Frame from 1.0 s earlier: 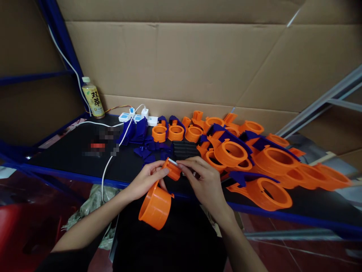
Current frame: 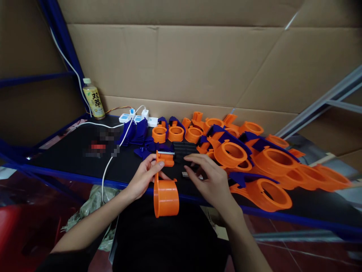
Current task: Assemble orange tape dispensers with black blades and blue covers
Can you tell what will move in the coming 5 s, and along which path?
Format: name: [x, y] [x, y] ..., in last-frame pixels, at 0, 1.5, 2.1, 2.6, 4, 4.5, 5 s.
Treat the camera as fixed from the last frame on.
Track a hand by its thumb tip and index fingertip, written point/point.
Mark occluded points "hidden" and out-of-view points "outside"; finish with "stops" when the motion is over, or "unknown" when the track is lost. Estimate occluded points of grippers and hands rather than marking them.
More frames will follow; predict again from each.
orange tape dispenser body: [165, 189] [154, 194] [149, 188] [151, 190] [152, 193] [151, 196] [151, 199]
serrated metal blade: [166, 153] [162, 154] [151, 150] [154, 152] [158, 154] [162, 157] [162, 159]
black roller: [192, 165] [161, 159] [153, 154] [157, 156] [161, 159] [165, 161] [160, 164]
small blue side cap: hidden hidden hidden hidden [174, 161] [171, 167] [168, 170]
left hand: [164, 161]/[165, 158] [162, 161]/[166, 161] [148, 152]/[163, 166] [153, 154]/[164, 165] [157, 156]/[160, 170] [162, 159]/[161, 164] [165, 169]/[164, 166]
right hand: [188, 167]/[185, 159] [179, 177]/[165, 170] [172, 159]/[164, 153] [174, 159]/[168, 156] [172, 169]/[174, 153] [171, 175]/[171, 162] [173, 178]/[170, 166]

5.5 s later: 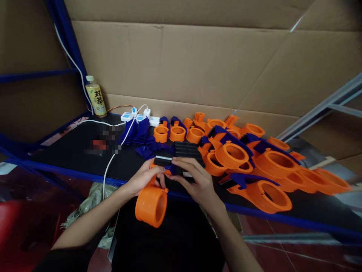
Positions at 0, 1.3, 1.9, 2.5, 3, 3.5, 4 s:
orange tape dispenser body: [152, 198] [155, 198] [157, 196] [156, 189] [151, 178] [153, 184] [153, 183]
black roller: [162, 162] [163, 164] [165, 164] [157, 155] hidden hidden hidden
small blue side cap: [170, 168] [171, 171] [173, 169] [164, 159] [155, 158] [147, 157] [139, 155]
blue plastic cover: hidden hidden hidden hidden hidden [146, 126] [150, 114]
left hand: [167, 168]/[166, 166] [169, 169]/[169, 164] [158, 167]/[168, 157] [155, 159]/[160, 154] [141, 147]/[156, 146] [145, 149]/[166, 156] [139, 146]/[161, 149]
right hand: [175, 176]/[173, 163] [173, 177]/[173, 167] [182, 179]/[176, 171] [164, 191]/[161, 183] [171, 134]/[168, 150] [144, 124]/[147, 121] [156, 110]/[155, 106]

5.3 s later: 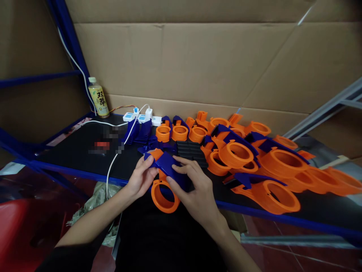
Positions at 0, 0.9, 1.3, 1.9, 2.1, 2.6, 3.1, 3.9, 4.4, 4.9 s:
orange tape dispenser body: [163, 187] [164, 184] [164, 185] [168, 148] [168, 121] [161, 122] stops
small blue side cap: [148, 157] hidden hidden [150, 125] [164, 106] [164, 110] stops
blue plastic cover: [173, 169] [182, 190] [183, 191] [167, 132] [173, 112] hidden hidden [171, 119] stops
left hand: [153, 155]/[158, 151] [174, 213]/[164, 168] [174, 212]/[165, 168] [139, 151]/[146, 142] [152, 156]/[154, 146] [159, 158]/[161, 153] [159, 158]/[163, 153] [160, 160]/[165, 161] [160, 164]/[165, 171] [162, 164]/[165, 171]
right hand: [170, 177]/[172, 171] [176, 179]/[184, 175] [177, 179]/[178, 174] [164, 161]/[170, 129] [160, 125]/[173, 111] [152, 121]/[169, 112] [151, 121]/[167, 113] [190, 161]/[183, 157] [154, 134]/[148, 131] [151, 132]/[148, 132]

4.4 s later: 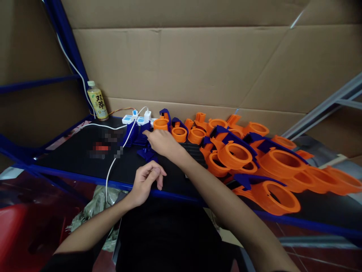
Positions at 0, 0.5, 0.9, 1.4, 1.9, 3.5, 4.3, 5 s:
blue plastic cover: [145, 132] [144, 133] [143, 136] [153, 172] [156, 176] [143, 135] stops
orange tape dispenser body: [218, 124] [218, 124] [218, 124] [218, 124] [218, 124] [218, 124] [192, 150] [158, 183]
left hand: [159, 166]/[164, 173] [161, 166]/[165, 174] [154, 159]/[161, 164] [149, 153]/[155, 145] [155, 157]/[160, 151] [141, 150]/[154, 144] [145, 152]/[158, 152] [150, 160]/[161, 152]
right hand: [153, 136]/[147, 133] [150, 134]/[147, 134] [152, 135]/[151, 135] [175, 191]/[166, 183] [199, 178]/[192, 176] [151, 136]/[149, 137] unknown

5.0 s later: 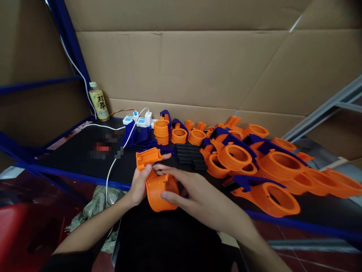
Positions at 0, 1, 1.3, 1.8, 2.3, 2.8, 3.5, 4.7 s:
orange tape dispenser body: [158, 184] [157, 192] [157, 200] [156, 205] [156, 198] [159, 194] [162, 195] [153, 190]
serrated metal blade: hidden [189, 175] [186, 171] [175, 169] [173, 164] [168, 157] [167, 158] [154, 152]
black roller: hidden hidden hidden hidden hidden [191, 159] [165, 162] [156, 156]
left hand: [151, 161]/[161, 153] [161, 161]/[168, 162] [169, 170]/[174, 170] [174, 177]/[177, 175] [168, 166]/[170, 165] [165, 161]/[166, 161] [167, 164]/[167, 160] [155, 156]/[160, 158]
right hand: [167, 188]/[159, 170] [195, 173]/[194, 175] [190, 173]/[187, 171] [179, 172]/[176, 172] [189, 162]/[186, 158] [186, 160]/[185, 154] [172, 166]/[168, 162] [170, 160]/[168, 159]

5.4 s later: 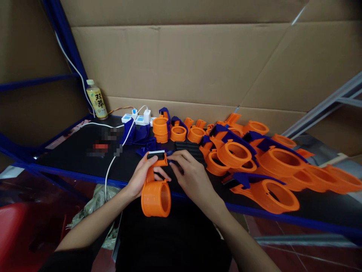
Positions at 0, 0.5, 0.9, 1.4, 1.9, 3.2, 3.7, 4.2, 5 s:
orange tape dispenser body: [156, 190] [150, 193] [149, 195] [152, 196] [149, 197] [153, 192] [161, 177] [151, 190] [150, 191]
serrated metal blade: [156, 152] [154, 153] [157, 154] [159, 156] [157, 155] hidden hidden [147, 153] [144, 153]
black roller: [158, 156] [157, 157] [159, 159] [159, 161] [156, 160] [145, 159] hidden hidden hidden
small blue side cap: [169, 157] [170, 160] [169, 162] [168, 166] [163, 166] [155, 162] [142, 160] [137, 160] [136, 163]
left hand: [158, 155]/[159, 155] [153, 154]/[160, 169] [156, 155]/[164, 174] [160, 161]/[161, 166] [155, 162]/[162, 165] [151, 165]/[155, 154] [142, 157]/[154, 147] [136, 154]/[159, 156] [135, 157]/[157, 157]
right hand: [173, 162]/[168, 158] [171, 164]/[169, 153] [170, 170]/[171, 158] [171, 173]/[168, 162] [167, 173]/[165, 163] [165, 183]/[168, 164] [159, 185]/[165, 170] [152, 138]/[145, 133] [148, 134]/[146, 133]

